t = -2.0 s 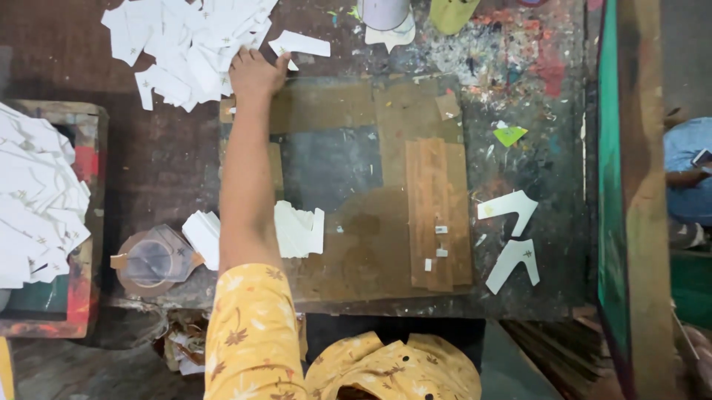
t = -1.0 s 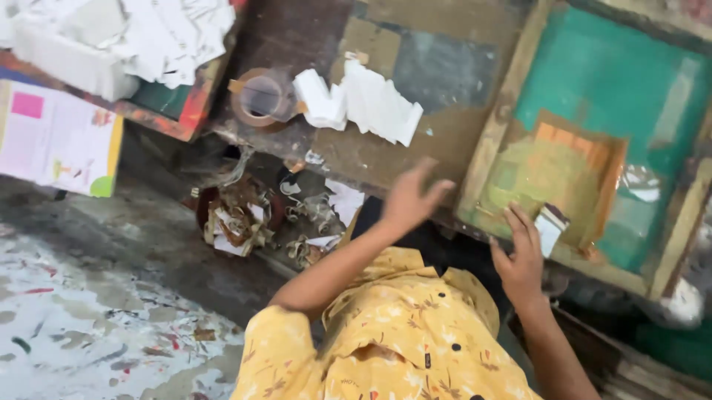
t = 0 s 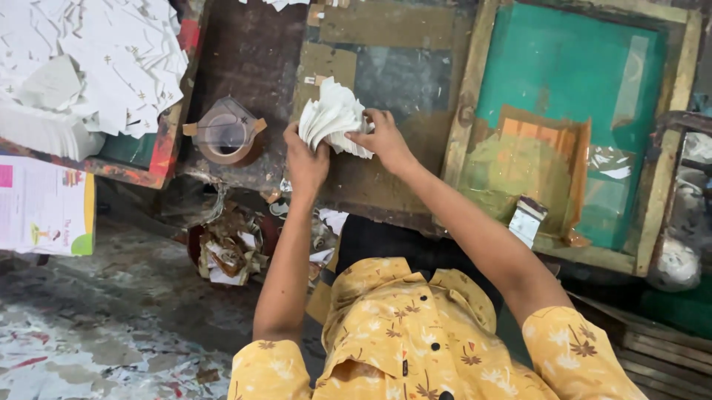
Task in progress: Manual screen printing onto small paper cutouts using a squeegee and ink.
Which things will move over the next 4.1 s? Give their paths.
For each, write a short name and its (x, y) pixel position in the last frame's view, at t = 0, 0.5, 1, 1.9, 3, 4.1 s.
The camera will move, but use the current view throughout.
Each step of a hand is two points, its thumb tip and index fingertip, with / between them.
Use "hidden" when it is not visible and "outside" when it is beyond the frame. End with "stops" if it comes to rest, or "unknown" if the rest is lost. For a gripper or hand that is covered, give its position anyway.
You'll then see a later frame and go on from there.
stack of white paper cutouts: (334, 118) (350, 110) (376, 109) (408, 119) (433, 147) (432, 148)
left hand: (321, 137)/(296, 118) (336, 139)/(299, 111) (366, 140)/(340, 123) (394, 140)/(365, 111) (415, 158)/(399, 105) (412, 148)/(408, 118)
right hand: (348, 136)/(366, 110) (390, 131)/(393, 112) (394, 139)/(403, 123) (403, 150)/(412, 115) (431, 155)/(438, 123) (427, 152)/(435, 119)

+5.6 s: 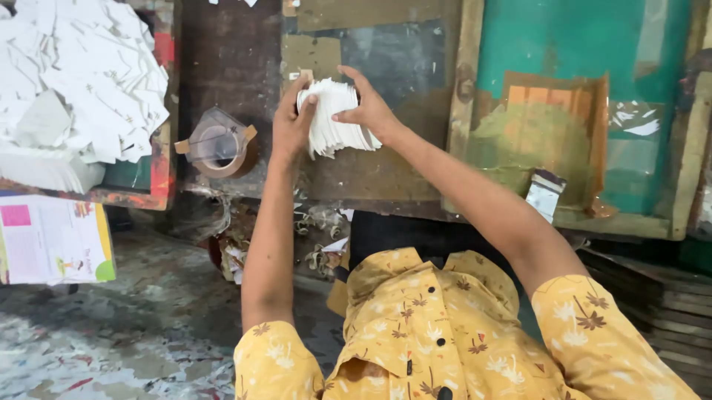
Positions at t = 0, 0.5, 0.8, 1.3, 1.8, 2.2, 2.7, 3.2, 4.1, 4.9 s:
stack of white paper cutouts: (336, 117) (333, 117) (326, 119) (318, 125) (327, 123) stops
thick stack of V-shaped white cutouts: (56, 170) (56, 170) (56, 170) (56, 170) (56, 170) (56, 170) (60, 178) (57, 177) (1, 174) (409, 128)
left hand: (317, 99)/(306, 77) (297, 90)/(295, 85) (293, 97)/(267, 95) (293, 106)/(266, 94) (119, 175)/(48, 187) (86, 197)/(38, 191) (97, 196)/(46, 194) (94, 196)/(37, 189) (14, 193)/outside (409, 176)/(384, 147)
right hand: (334, 121)/(339, 69) (329, 121)/(331, 75) (327, 121)/(331, 73) (322, 123)/(319, 89) (356, 209)/(345, 186) (413, 244)/(400, 234) (418, 244)/(406, 237) (426, 247)/(415, 239) (425, 250)/(415, 243) (437, 190)/(418, 162)

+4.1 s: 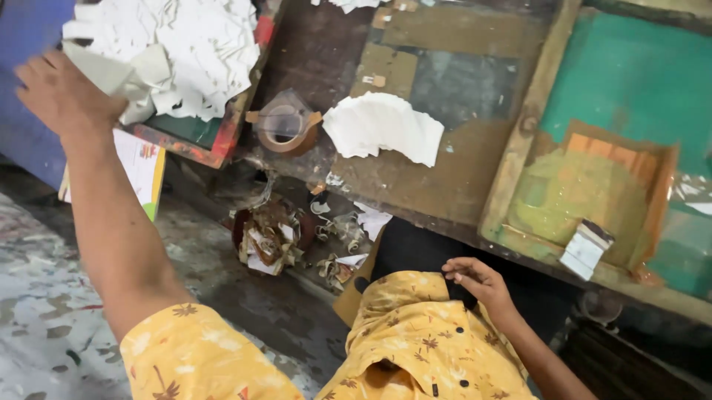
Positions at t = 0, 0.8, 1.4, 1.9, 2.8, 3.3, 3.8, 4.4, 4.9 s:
wooden printing screen with green mesh: (623, 156) (623, 156) (623, 156) (623, 156) (623, 156) (623, 156) (623, 156) outside outside
small squeegee: (585, 249) (585, 249) (585, 249) (585, 249) (616, 265) (605, 242) (581, 252) outside outside
thick stack of V-shaped white cutouts: (106, 80) (503, 156) (482, 238) (445, 137) hidden hidden hidden hidden hidden
left hand: (115, 100)/(58, 68) (488, 197)/(481, 161) (501, 255)/(493, 220) (481, 164)/(433, 122) (522, 234)/(506, 186) (514, 220)/(498, 193) (520, 226)/(512, 204) (496, 196)/(506, 181) (506, 176)/(512, 166)
right hand: (460, 276)/(452, 265) (506, 220)/(491, 188) (530, 255)/(498, 231) (512, 294)/(527, 263) (605, 291)/(619, 264) (622, 264)/(597, 242) (577, 270)/(587, 249) outside outside

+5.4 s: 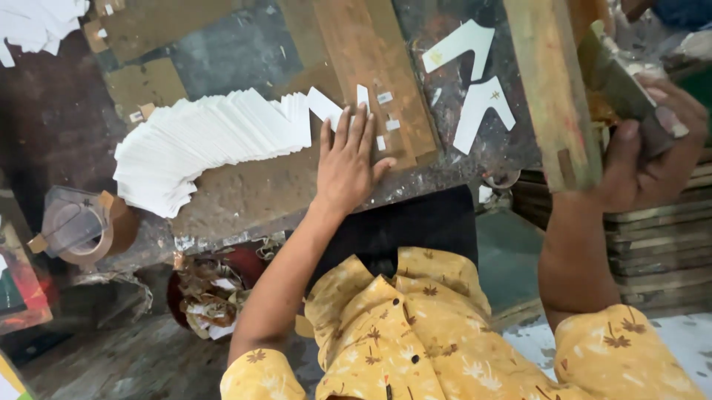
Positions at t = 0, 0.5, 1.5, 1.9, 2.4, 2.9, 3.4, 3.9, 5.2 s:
wooden printing screen with green mesh: (556, 78) (551, 79) (441, 56) (460, 75) (535, 77) (523, 77) (521, 83) (436, 61) (519, 79)
small squeegee: (625, 89) (620, 84) (379, 149) (439, 138) (587, 104) (567, 99) (576, 102) (396, 170) (555, 116)
V-shaped white paper cutout: (339, 111) (358, 113) (295, 114) (295, 114) (201, 32) hidden hidden hidden hidden
V-shaped white paper cutout: hidden hidden hidden hidden hidden (335, 119) (352, 117) (313, 112) (233, 27)
left hand: (392, 156)/(369, 113) (417, 182)/(388, 128) (359, 170)/(327, 144) (358, 165)/(344, 130) (261, 54)/(216, 41) (397, 172)/(362, 131) (419, 177)/(387, 125) (351, 166)/(329, 141) (268, 59)/(233, 48)
right hand: (643, 124)/(651, 97) (628, 125)/(638, 99) (403, 171)/(383, 157) (470, 155)/(461, 141) (602, 142)/(611, 122) (584, 133)/(594, 110) (589, 135)/(599, 113) (424, 180)/(403, 168) (572, 151)/(582, 131)

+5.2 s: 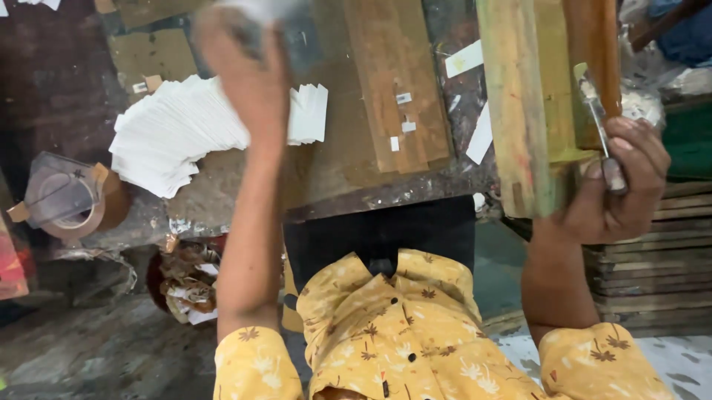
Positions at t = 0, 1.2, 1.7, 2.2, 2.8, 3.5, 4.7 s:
wooden printing screen with green mesh: (547, 89) (511, 80) (463, 67) (470, 71) (534, 86) (535, 87) (464, 59)
small squeegee: (599, 124) (520, 125) (400, 130) (422, 150) (580, 119) (585, 112) (400, 138)
V-shaped white paper cutout: hidden (339, 105) (339, 105) (339, 105) (204, 11) hidden hidden
left hand: (292, 47)/(257, 32) (406, 175)/(381, 119) (371, 165)/(340, 137) (375, 167)/(350, 128) (262, 58)/(214, 39) (410, 150)/(381, 102) (369, 162)/(340, 133)
right hand: (597, 163)/(611, 143) (526, 152)/(529, 134) (418, 151)/(401, 138) (445, 172)/(429, 155) (585, 154)/(594, 135) (587, 143)/(599, 124) (415, 166)/(396, 153)

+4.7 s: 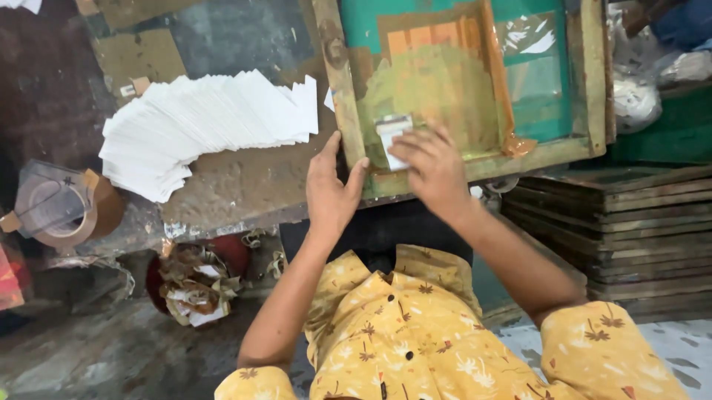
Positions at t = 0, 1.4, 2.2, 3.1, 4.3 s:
wooden printing screen with green mesh: (458, 61) (537, 85) (462, 69) (471, 68) (525, 80)
small squeegee: (396, 140) (590, 108) (430, 149) (445, 146) (578, 113)
left hand: (366, 164)/(336, 136) (409, 168)/(376, 124) (371, 159)/(352, 126) (377, 164)/(364, 125) (356, 146)/(349, 118)
right hand: (412, 167)/(393, 155) (594, 142)/(606, 119) (453, 173)/(437, 158) (465, 165)/(458, 153) (580, 146)/(591, 126)

